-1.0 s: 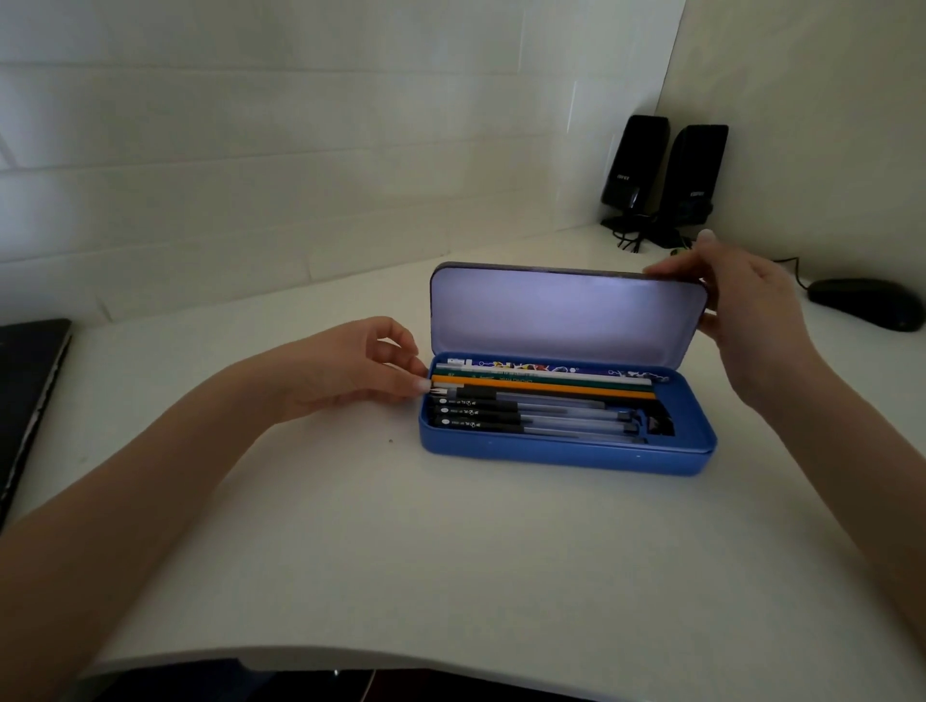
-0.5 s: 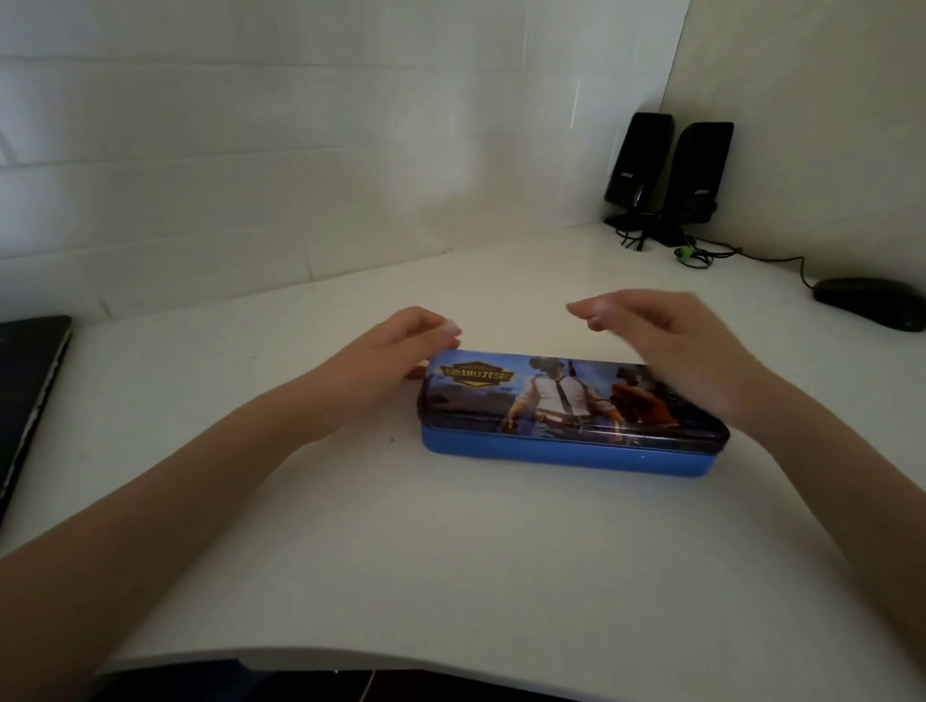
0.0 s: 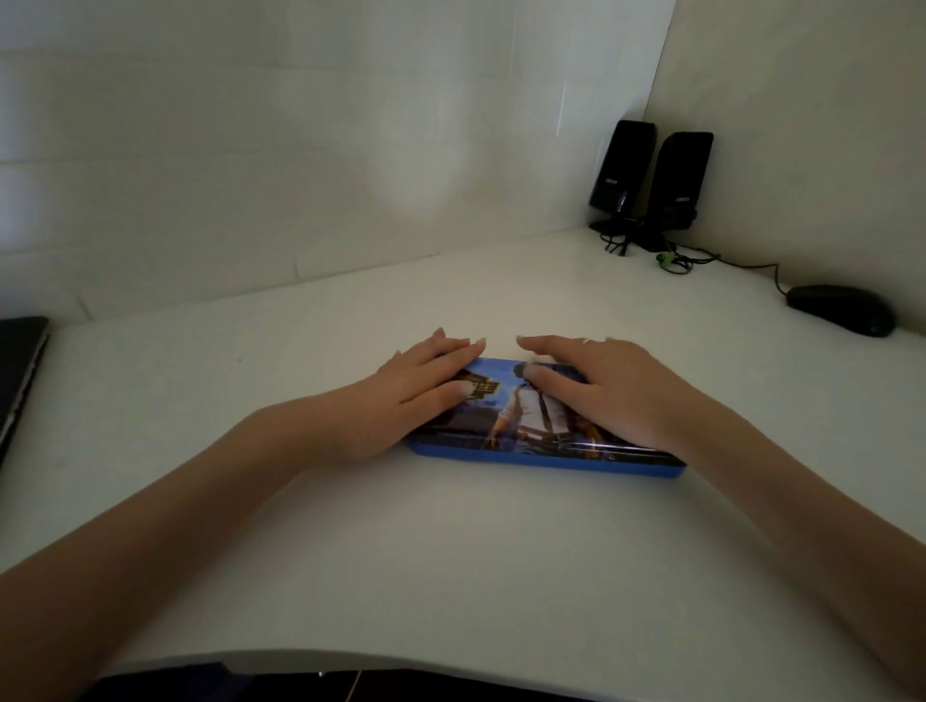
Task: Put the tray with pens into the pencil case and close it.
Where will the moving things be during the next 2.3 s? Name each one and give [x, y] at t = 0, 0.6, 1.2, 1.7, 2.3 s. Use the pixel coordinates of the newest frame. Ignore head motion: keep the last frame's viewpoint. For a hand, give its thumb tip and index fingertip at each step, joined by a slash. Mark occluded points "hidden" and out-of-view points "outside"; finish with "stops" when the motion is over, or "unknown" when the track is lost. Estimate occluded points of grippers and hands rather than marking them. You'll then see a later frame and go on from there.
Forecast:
blue tin pencil case with picture lid: [544, 420] [535, 413] [278, 349] [162, 320] [165, 315]
left hand: [466, 380]/[487, 338] [470, 382]/[484, 342] [312, 364]/[291, 304] [206, 322]/[167, 277] [231, 319]/[170, 275]
right hand: [524, 364]/[515, 335] [605, 382]/[595, 346] [321, 325]/[320, 299] [205, 296]/[199, 274] [217, 325]/[210, 300]

